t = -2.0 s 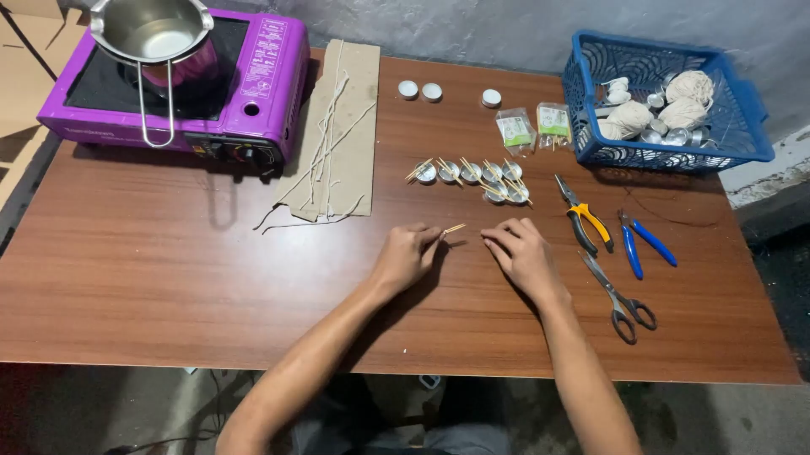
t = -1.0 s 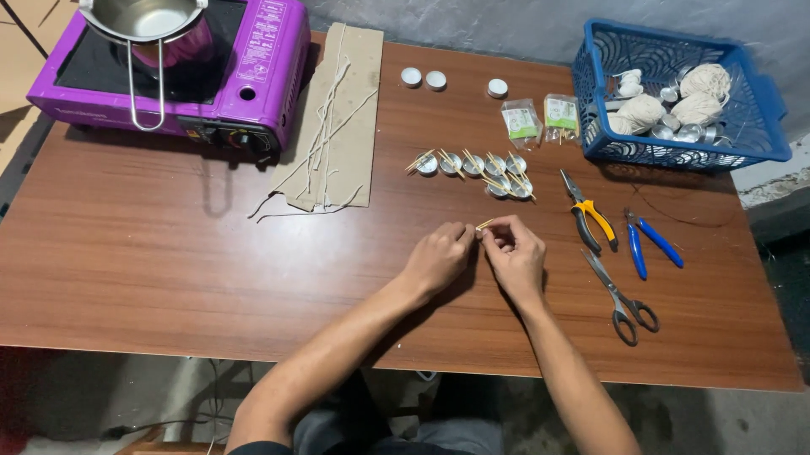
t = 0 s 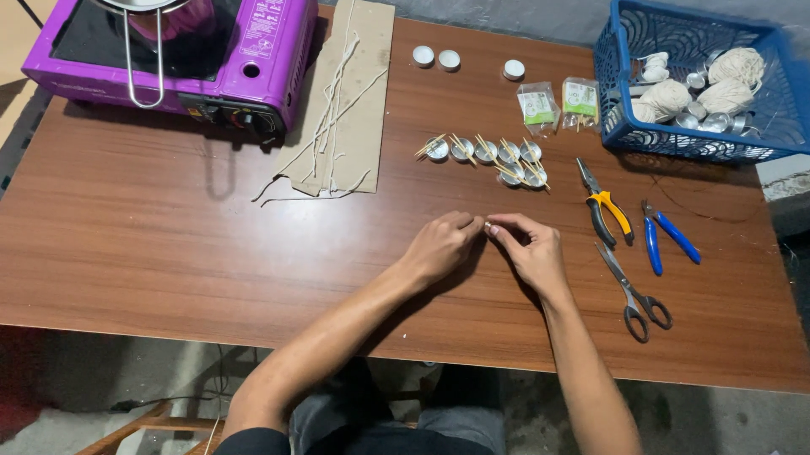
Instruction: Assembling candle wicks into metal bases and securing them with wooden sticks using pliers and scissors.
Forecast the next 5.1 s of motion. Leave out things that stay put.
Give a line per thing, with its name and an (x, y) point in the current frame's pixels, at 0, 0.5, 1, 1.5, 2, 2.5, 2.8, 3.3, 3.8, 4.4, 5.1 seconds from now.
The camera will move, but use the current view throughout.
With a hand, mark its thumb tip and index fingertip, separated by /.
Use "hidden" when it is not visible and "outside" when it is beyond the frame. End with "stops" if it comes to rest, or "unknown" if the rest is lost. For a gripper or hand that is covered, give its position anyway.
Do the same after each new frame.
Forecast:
pair of wooden sticks with wick: (487, 225) (489, 227) (488, 226) (485, 230) (482, 235) (482, 237) (481, 239) (480, 241) (480, 242) (481, 262) (476, 248)
left hand: (472, 236)/(477, 233) (474, 233)/(480, 232) (474, 234)/(478, 236) (484, 232)/(478, 240) (474, 234)/(479, 243) (472, 236)/(479, 237) (471, 237)/(480, 236) (471, 242)/(480, 238) (470, 243)/(479, 241) (468, 258)/(466, 273) (469, 246)/(469, 261)
right hand: (491, 228)/(484, 217) (491, 231)/(489, 221) (491, 229)/(490, 220) (488, 232)/(489, 227) (483, 236)/(478, 230) (483, 239)/(479, 232) (482, 241)/(477, 238) (481, 245)/(476, 242) (483, 245)/(476, 240) (483, 255)/(483, 253) (477, 250)/(480, 247)

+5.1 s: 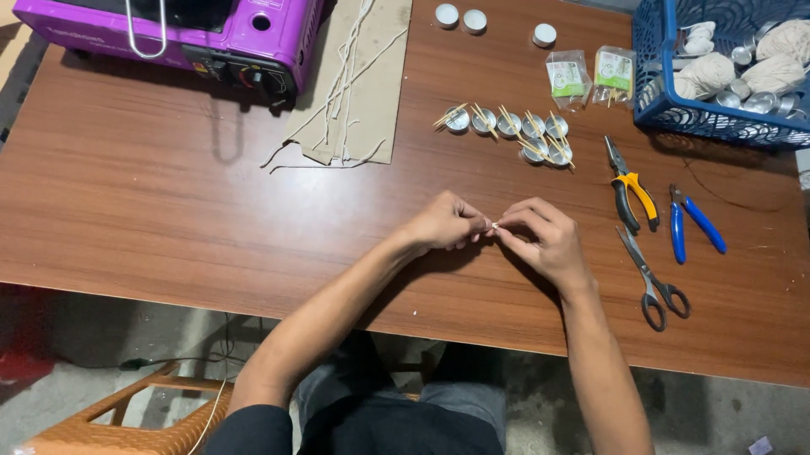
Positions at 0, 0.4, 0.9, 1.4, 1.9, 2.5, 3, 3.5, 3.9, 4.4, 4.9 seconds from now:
left hand: (486, 224)/(485, 239) (487, 226)/(487, 239) (487, 226)/(490, 236) (484, 218)/(491, 219) (485, 222)/(493, 222) (488, 225)/(487, 240) (486, 221)/(489, 235) (483, 217)/(490, 221) (487, 214)/(484, 231) (486, 219)/(492, 227) (488, 215)/(486, 231)
right hand: (494, 228)/(498, 225) (499, 231)/(503, 223) (496, 231)/(499, 226) (498, 219)/(498, 221) (498, 220)/(509, 210) (498, 231)/(500, 219) (497, 225)/(495, 221) (501, 213)/(497, 220) stops

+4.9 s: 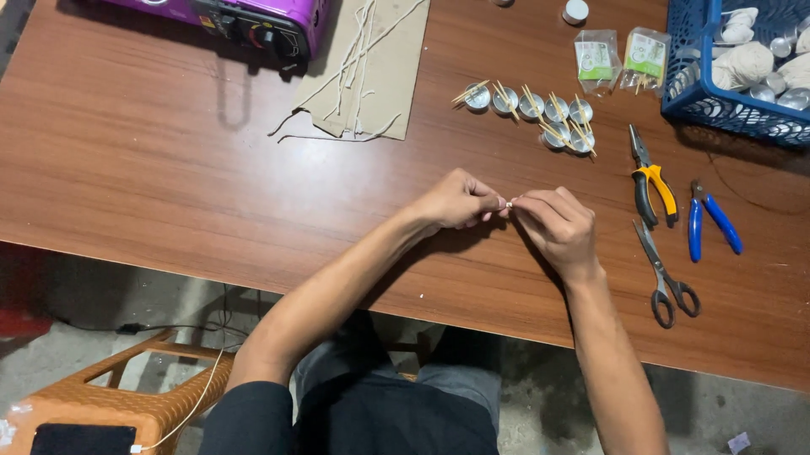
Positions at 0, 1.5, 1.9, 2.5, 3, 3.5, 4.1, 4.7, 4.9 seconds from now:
pair of wooden sticks with wick: (509, 203) (506, 202) (507, 192) (509, 185) (503, 173) (500, 176) (501, 171) stops
blue-handled wire cutters: (705, 214) (705, 214) (705, 214) (705, 214) (711, 210) (718, 198) (582, 191) (542, 188) (542, 187)
left hand: (504, 201)/(500, 217) (496, 201)/(504, 202) (498, 194)/(505, 193) (498, 188)/(505, 187) (490, 176)/(500, 189) (491, 177)/(496, 196) (492, 175)/(498, 173) stops
right hand: (514, 201)/(512, 204) (510, 203)/(513, 210) (520, 195)/(514, 195) (509, 201)/(511, 196) (695, 200)/(706, 198) (711, 198)/(718, 199) (567, 197)/(586, 194) (529, 192)/(554, 187) (528, 191)/(556, 186)

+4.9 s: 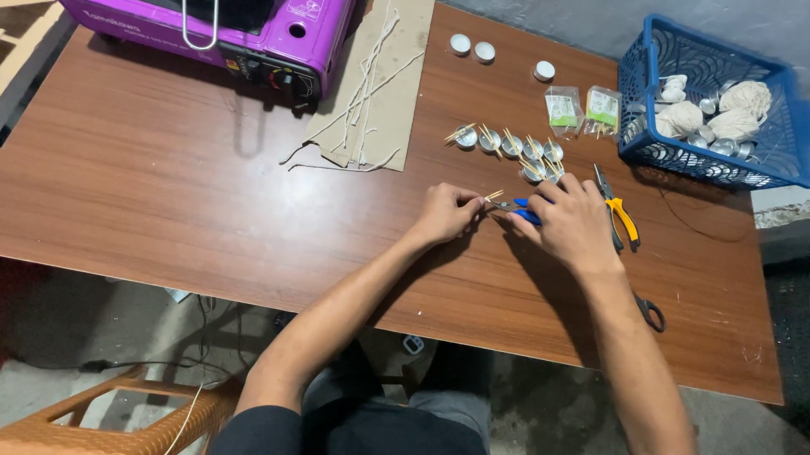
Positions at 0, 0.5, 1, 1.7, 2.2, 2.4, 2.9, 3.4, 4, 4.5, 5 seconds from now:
pair of wooden sticks with wick: (489, 197) (488, 198) (488, 198) (486, 196) (485, 195) (486, 194) (484, 192) (484, 193) (484, 185) (476, 168) (477, 171)
blue-handled wire cutters: (526, 211) (523, 209) (524, 209) (516, 210) (518, 210) (518, 210) (519, 207) (519, 209) (529, 202) (557, 200) (540, 209)
left hand: (481, 202)/(486, 200) (480, 201)/(485, 198) (479, 201)/(485, 199) (478, 201)/(484, 207) (478, 197)/(484, 199) (478, 198)/(485, 199) (477, 198)/(482, 198) (477, 198)/(481, 198) (477, 192)/(482, 192) (468, 177)/(475, 177) (469, 178)/(476, 177)
right hand: (514, 215)/(537, 211) (510, 214)/(534, 208) (507, 212)/(539, 211) (502, 211)/(525, 221) (503, 209)/(526, 223) (503, 210)/(526, 223) (503, 208)/(529, 218) (504, 211)/(529, 221) (512, 202)/(532, 214) (540, 206)/(555, 204) (529, 217)/(543, 212)

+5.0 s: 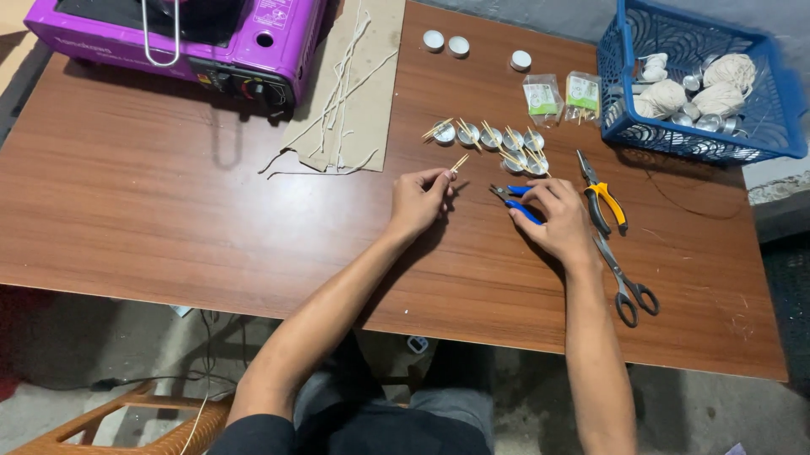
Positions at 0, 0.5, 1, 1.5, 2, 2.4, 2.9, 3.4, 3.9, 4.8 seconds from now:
pair of wooden sticks with wick: (456, 167) (472, 204) (472, 208) (471, 207) (473, 212) (473, 212) (472, 213) (472, 212) (475, 211) (475, 219)
left hand: (448, 175)/(455, 174) (464, 203)/(470, 206) (468, 208)/(469, 221) (468, 208)/(470, 220) (466, 212)/(471, 220) stops
right hand: (512, 209)/(525, 203) (484, 205)/(486, 196) (480, 204)/(480, 204) (476, 205)/(475, 203) (477, 208)/(479, 210) (477, 206)/(479, 212) (475, 208)/(478, 216) (477, 207)/(474, 205) (586, 200)/(603, 204) (619, 208)/(596, 232)

